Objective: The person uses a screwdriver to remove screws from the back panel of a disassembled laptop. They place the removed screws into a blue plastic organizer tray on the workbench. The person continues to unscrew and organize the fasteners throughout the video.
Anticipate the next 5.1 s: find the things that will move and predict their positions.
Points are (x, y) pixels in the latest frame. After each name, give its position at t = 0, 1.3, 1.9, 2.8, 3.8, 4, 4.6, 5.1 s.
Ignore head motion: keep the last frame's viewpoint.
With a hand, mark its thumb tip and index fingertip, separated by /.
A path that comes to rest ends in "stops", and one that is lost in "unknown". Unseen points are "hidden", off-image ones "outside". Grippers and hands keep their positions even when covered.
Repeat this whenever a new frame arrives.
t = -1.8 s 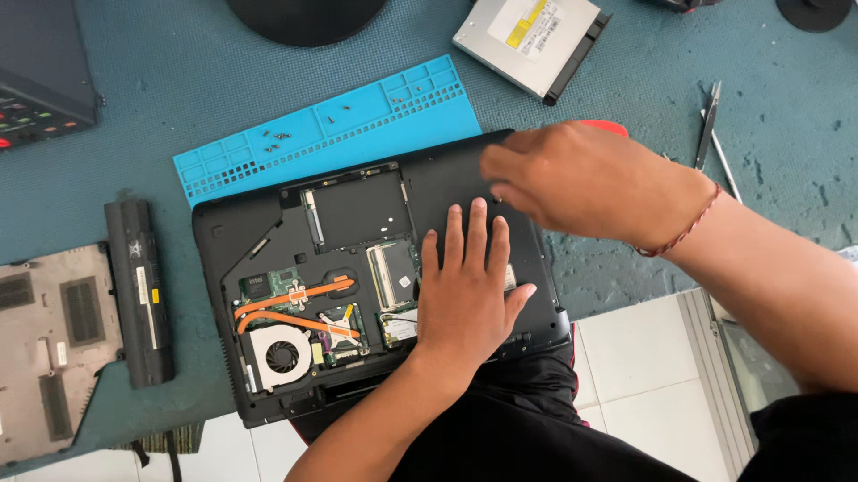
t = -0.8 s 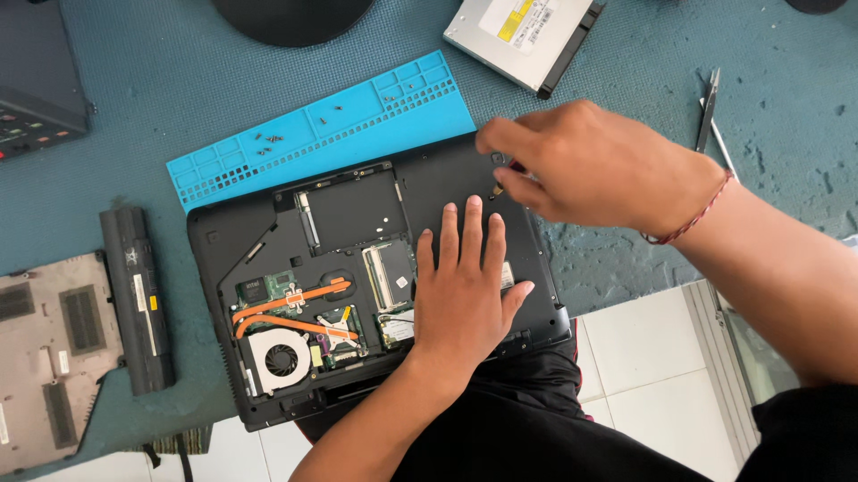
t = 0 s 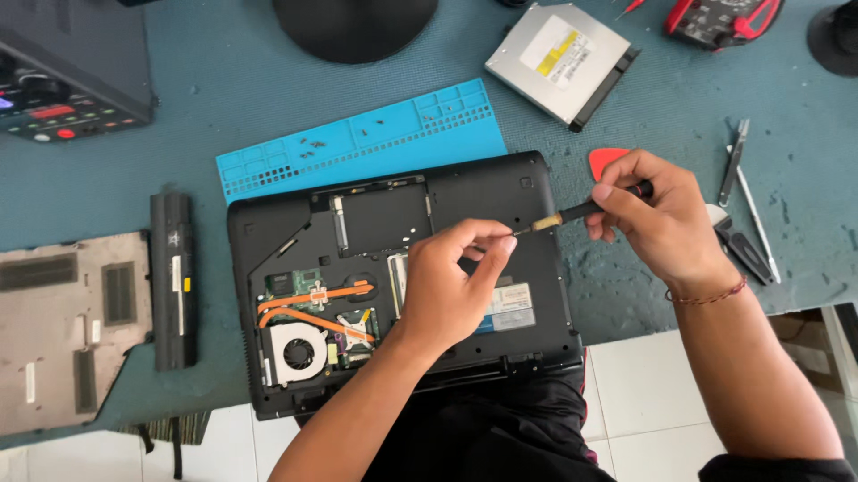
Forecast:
black and red screwdriver with a taped tip: (587, 209) (617, 155) (576, 132) (562, 143) (561, 134) stops
left hand: (507, 241)/(510, 238) (362, 135)/(354, 138) (538, 218)/(523, 156) (535, 219)/(528, 154) (539, 218)/(516, 152) stops
right hand: (595, 189)/(604, 195) (614, 142)/(626, 142) (580, 124)/(583, 115) (544, 153)/(555, 154) (558, 159)/(536, 128) (551, 145)/(540, 130) (536, 149)/(547, 119) (559, 144)/(539, 132)

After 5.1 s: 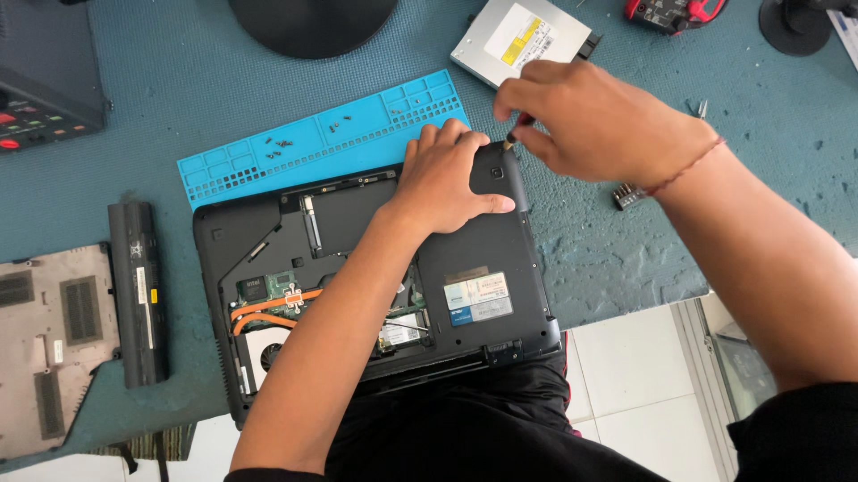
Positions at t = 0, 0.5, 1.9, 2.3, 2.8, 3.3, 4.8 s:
black and red screwdriver with a taped tip: (528, 118) (530, 116) (533, 114) (532, 110) (528, 110) (531, 113) (538, 142)
left hand: (512, 205)/(486, 140) (513, 205)/(486, 142) (511, 204)/(486, 142) (511, 204)/(486, 142) (511, 204)/(485, 140) (512, 203)/(487, 141) (464, 160)/(468, 165)
right hand: (525, 131)/(505, 120) (519, 140)/(508, 107) (512, 129)/(520, 100) (516, 118)/(516, 95) (517, 130)/(507, 97) (527, 126)/(516, 110) (543, 128)/(554, 123)

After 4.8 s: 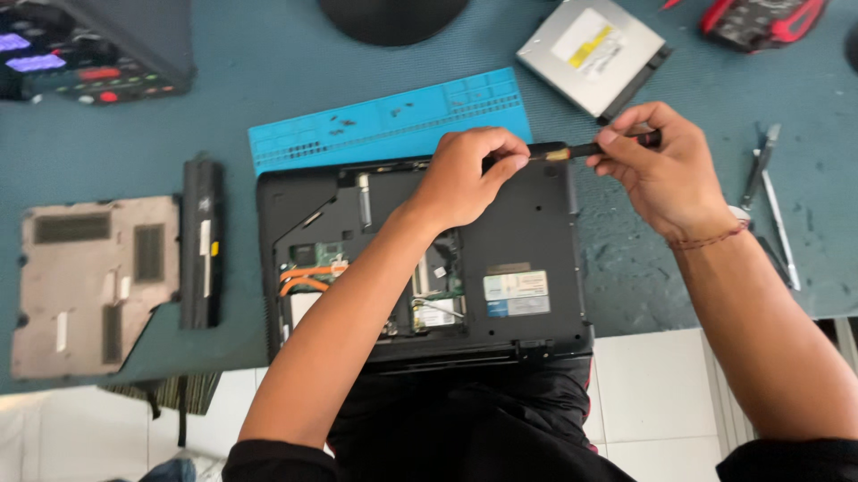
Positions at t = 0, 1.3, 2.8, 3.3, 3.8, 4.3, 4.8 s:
black and red screwdriver with a taped tip: (598, 147) (571, 189) (558, 205) (492, 222) (424, 198) (588, 233) (603, 218)
left hand: (522, 157)/(525, 163) (315, 221)/(319, 190) (213, 353)/(262, 284) (254, 312)/(250, 272) (324, 271)/(318, 236) (180, 338)/(242, 289) (235, 349)/(230, 300)
right hand: (605, 134)/(617, 130) (584, 148)/(593, 155) (575, 189)/(585, 200) (495, 215)/(504, 214) (418, 181)/(432, 181) (597, 220)/(606, 223) (624, 212)/(619, 227)

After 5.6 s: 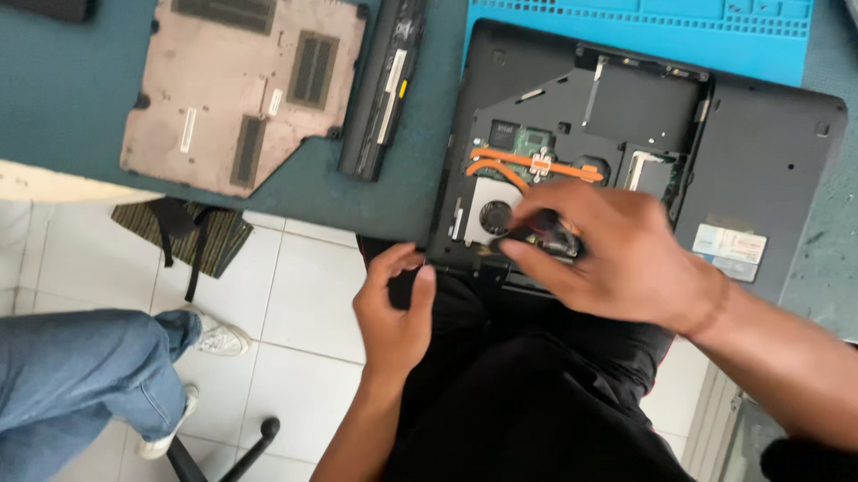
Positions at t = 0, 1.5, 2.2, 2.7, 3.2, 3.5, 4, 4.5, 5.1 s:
left hand: (425, 270)/(413, 245) (437, 268)/(435, 266) (441, 262)/(439, 266) (434, 264)/(434, 255) (430, 263)/(430, 266) (431, 264)/(435, 261) (435, 263)/(437, 256) (439, 261)/(437, 258) (436, 263)/(432, 262)
right hand: (507, 248)/(522, 213) (437, 278)/(422, 292) (446, 276)/(430, 273) (434, 265)/(426, 261) (434, 271)/(431, 273) (434, 270)/(426, 267) (430, 275)/(417, 276) (437, 276)/(421, 281) (445, 279)/(426, 277)

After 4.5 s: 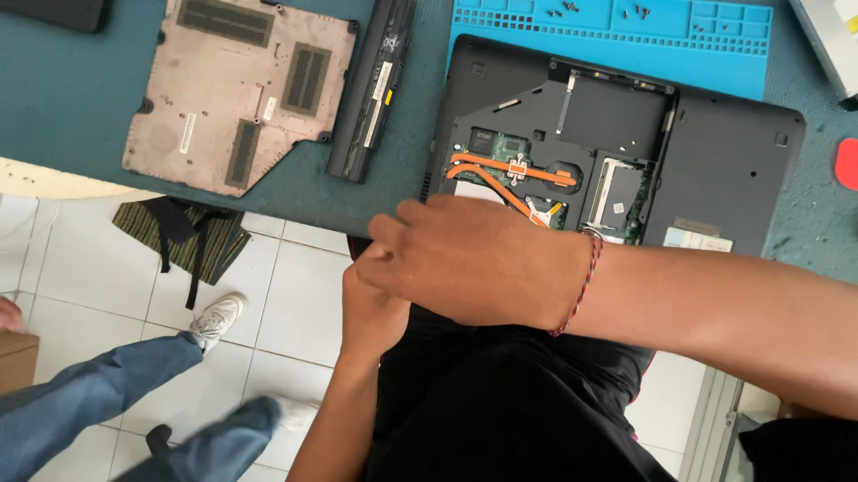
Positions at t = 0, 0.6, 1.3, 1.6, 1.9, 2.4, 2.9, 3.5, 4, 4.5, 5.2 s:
black and red screwdriver with a taped tip: hidden hidden (594, 213) (636, 236) (645, 249) (651, 257) (677, 253) (728, 238) (728, 238) (725, 240) (721, 237)
left hand: (423, 258)/(422, 256) (420, 260)/(417, 260) (488, 261)/(486, 244) (564, 263)/(560, 250) (578, 264)/(577, 261) (585, 265)/(577, 262) (588, 243)/(585, 232) (629, 12)/(637, 14) (638, 31)/outside (591, 5)/(611, 19) outside
right hand: (417, 269)/(403, 273) (425, 271)/(407, 269) (615, 201)/(627, 191) (655, 224)/(663, 212) (671, 242)/(677, 233) (664, 256)/(670, 244) (674, 267)/(698, 265) (738, 244)/(744, 242) stops

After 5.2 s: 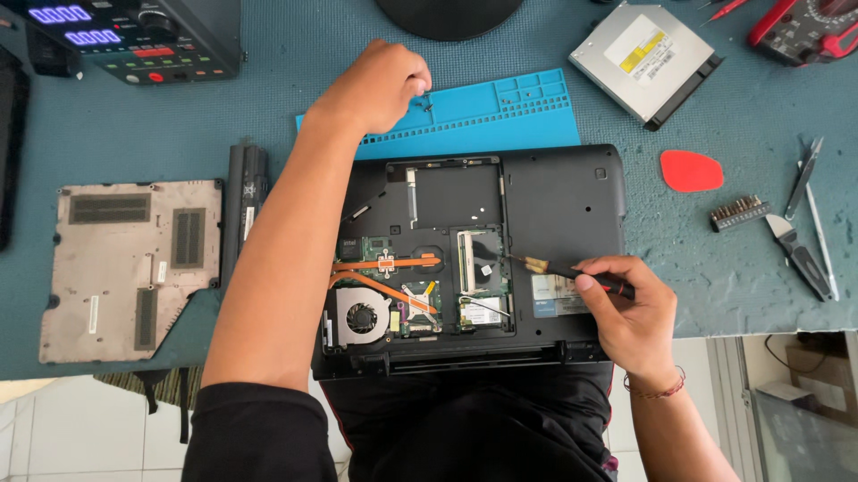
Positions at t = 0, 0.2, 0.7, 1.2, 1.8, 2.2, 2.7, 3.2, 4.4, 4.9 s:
black and red screwdriver with a taped tip: (571, 273) (571, 273) (572, 274) (607, 269) (657, 256) (654, 261) (637, 265) (633, 270) hidden hidden
left hand: (415, 79)/(422, 95) (419, 78)/(438, 88) (392, 108)/(403, 110) (395, 111)/(400, 117) (234, 409)/(282, 360) (294, 467)/(313, 389) (219, 222)/(284, 172) (213, 196)/(283, 152) (211, 220)/(275, 167) (306, 212)/(281, 167)
right hand: (583, 276)/(587, 272) (582, 277)/(587, 273) (584, 278)/(588, 273) (635, 258)/(635, 275) (681, 258)/(677, 271) (677, 266)/(669, 281) (657, 264)/(663, 268) (655, 264)/(658, 270) (288, 147)/(304, 132) (285, 159)/(291, 156)

